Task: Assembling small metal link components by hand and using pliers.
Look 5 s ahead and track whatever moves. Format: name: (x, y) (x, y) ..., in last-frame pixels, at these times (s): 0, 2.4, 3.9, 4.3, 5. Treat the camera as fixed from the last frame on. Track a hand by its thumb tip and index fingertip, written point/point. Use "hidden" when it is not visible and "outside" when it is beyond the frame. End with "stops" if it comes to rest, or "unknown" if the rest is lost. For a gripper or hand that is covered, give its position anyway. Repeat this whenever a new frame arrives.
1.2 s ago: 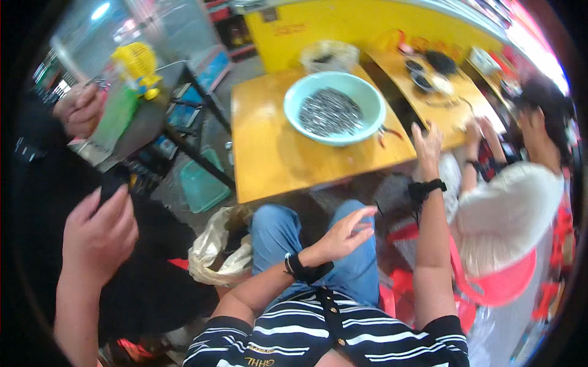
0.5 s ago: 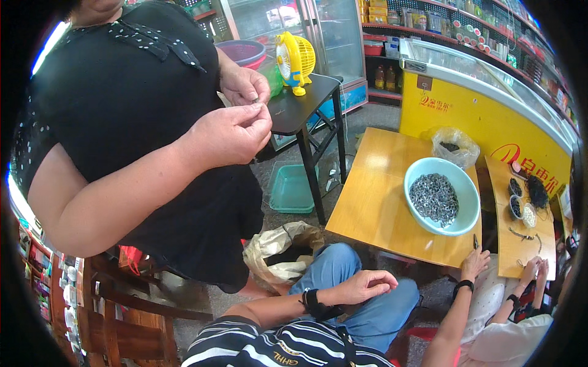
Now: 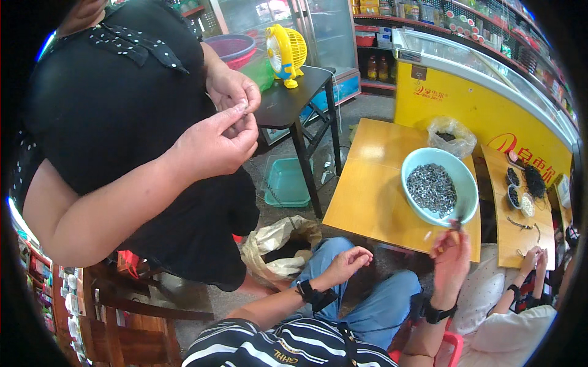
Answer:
red-handled pliers: (455, 231) (333, 200) (332, 195) (323, 193) (335, 189)
right hand: (468, 234)/(454, 223) (350, 195)/(328, 198) (349, 189)/(327, 192) (341, 191)/(318, 193) (356, 188)/(335, 191)

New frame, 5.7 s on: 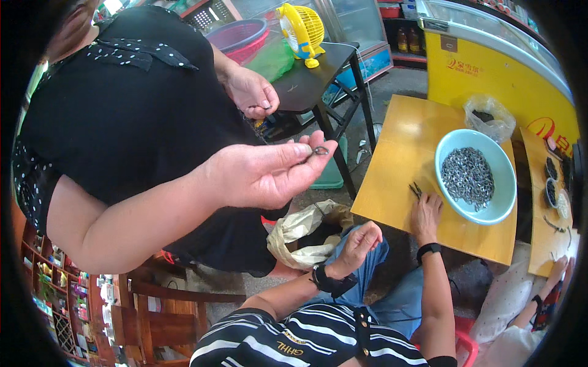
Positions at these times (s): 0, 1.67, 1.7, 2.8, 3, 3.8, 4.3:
short metal chain with ring: hidden (395, 205) (389, 210) (401, 218) (409, 224) (408, 238) (415, 238)
left hand: (375, 230)/(377, 242) (378, 227)/(378, 209) (385, 220)/(384, 197) (398, 212)/(401, 209) (406, 221)/(409, 220) (406, 230)/(409, 232) (416, 227)/(419, 226)
right hand: (421, 204)/(426, 197) (400, 193)/(398, 190) (400, 196)/(399, 192) (433, 211)/(432, 209) (483, 184)/(483, 176) (476, 168)/(476, 172) (477, 155)/(474, 158)

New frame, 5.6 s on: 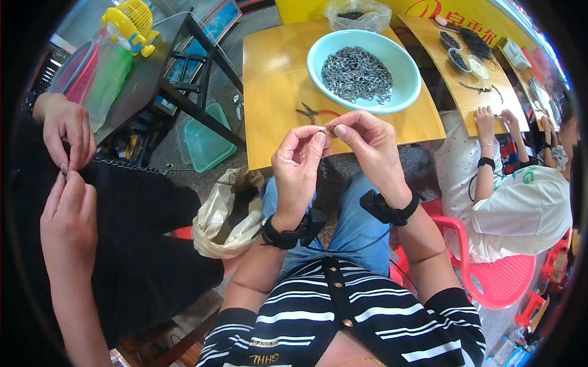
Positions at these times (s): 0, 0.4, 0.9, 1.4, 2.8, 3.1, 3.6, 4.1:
short metal chain with ring: (326, 134) (324, 135) (326, 136) (323, 139) (326, 179) (328, 148) (329, 145) (324, 139)
small metal clasp: (332, 129) (330, 133) (332, 135) (333, 136) (338, 156) (332, 140) (332, 138) (325, 132)
left hand: (320, 136)/(321, 130) (321, 138)/(321, 133) (322, 137)/(324, 133) (315, 138)/(318, 132) (332, 157)/(339, 158) (321, 148)/(325, 142) (321, 147)/(325, 140) (317, 143)/(320, 137)
right hand: (339, 128)/(335, 126) (334, 137)/(335, 129) (335, 140)/(335, 130) (332, 142)/(337, 126) (347, 155)/(344, 151) (335, 154)/(338, 133) (337, 149)/(341, 141) (329, 142)/(329, 137)

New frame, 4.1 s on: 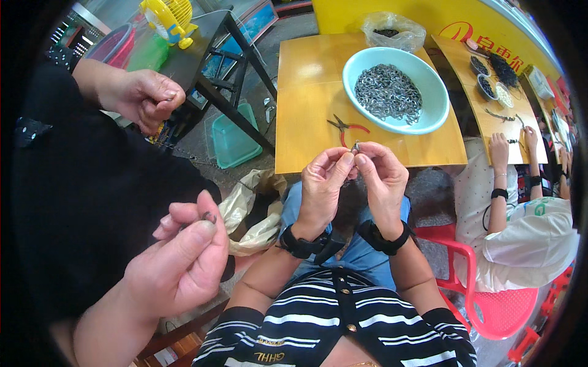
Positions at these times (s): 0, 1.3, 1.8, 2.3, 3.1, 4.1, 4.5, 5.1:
short metal chain with ring: (354, 154) (338, 160) (331, 153) (325, 155) (330, 167) stops
small metal clasp: (356, 148) (339, 156) (334, 149) (331, 153) (332, 163) (338, 160) stops
left hand: (347, 157)/(350, 152) (334, 163)/(339, 160) (329, 158)/(333, 154) (317, 156)/(322, 151) (321, 161)/(327, 156) (333, 165)/(335, 162) (328, 162)/(334, 164) (323, 160)/(333, 162)
right hand: (359, 158)/(359, 153) (343, 164)/(349, 159) (340, 156)/(343, 147) (339, 152)/(341, 150) (331, 177)/(337, 161) (341, 168)/(349, 162) (336, 172)/(345, 163) (335, 172)/(347, 162)

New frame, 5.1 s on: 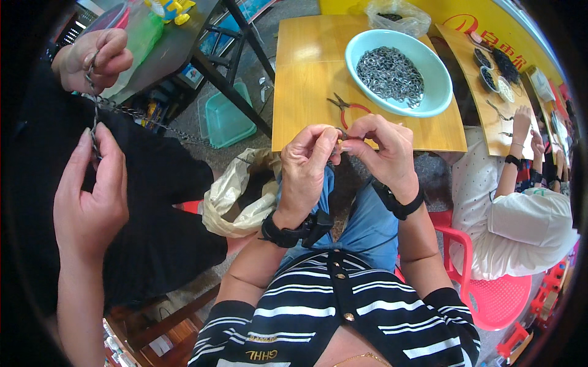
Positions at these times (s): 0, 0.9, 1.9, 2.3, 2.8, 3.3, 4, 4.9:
short metal chain with ring: (338, 137) (326, 144) (329, 144) (331, 133) (272, 100) (309, 71) (317, 88) (316, 76)
short dark chain piece: hidden hidden hidden hidden hidden (140, 113) (136, 140) (276, 153)
left hand: (330, 132)/(339, 134) (322, 131)/(334, 128) (321, 133)/(327, 132) (327, 136)/(331, 124) (279, 109)/(265, 96) (147, 155)/(131, 144) (116, 106)/(153, 66) (260, 116)/(279, 96)
right hand: (341, 145)/(355, 135) (352, 133)/(354, 134) (349, 140)/(356, 141) (347, 136)/(352, 129) (286, 91)/(278, 93) (313, 60)/(312, 64) (333, 81)/(336, 83) (275, 141)/(278, 144)

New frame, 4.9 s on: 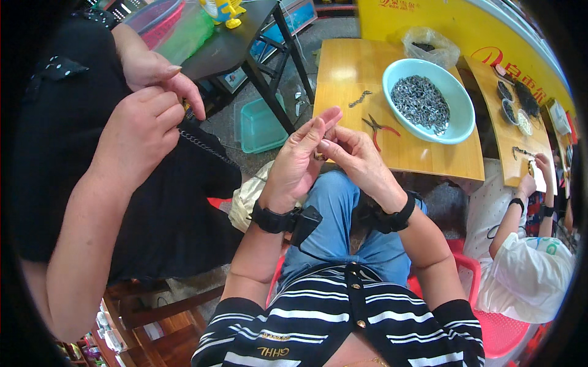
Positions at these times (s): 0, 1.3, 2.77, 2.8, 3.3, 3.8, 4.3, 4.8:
short dark chain piece: (320, 155) (353, 103) stops
metal chain with clasp: (195, 139) (195, 139) (198, 97) (201, 101) (288, 114) (311, 110) (328, 121) (340, 124)
left hand: (312, 120)/(327, 107) (181, 143)/(175, 132) (202, 134)/(209, 123) (200, 136)/(208, 124) (291, 120)/(289, 89) (309, 112)/(314, 111) (325, 126)/(329, 124) (330, 126)/(338, 130)
right hand: (321, 145)/(321, 149) (388, 103)/(380, 95) (194, 100)/(187, 114) (197, 106)/(190, 120) (300, 117)/(303, 128) (341, 115)/(329, 109) (334, 130)/(330, 113) (351, 124)/(344, 124)

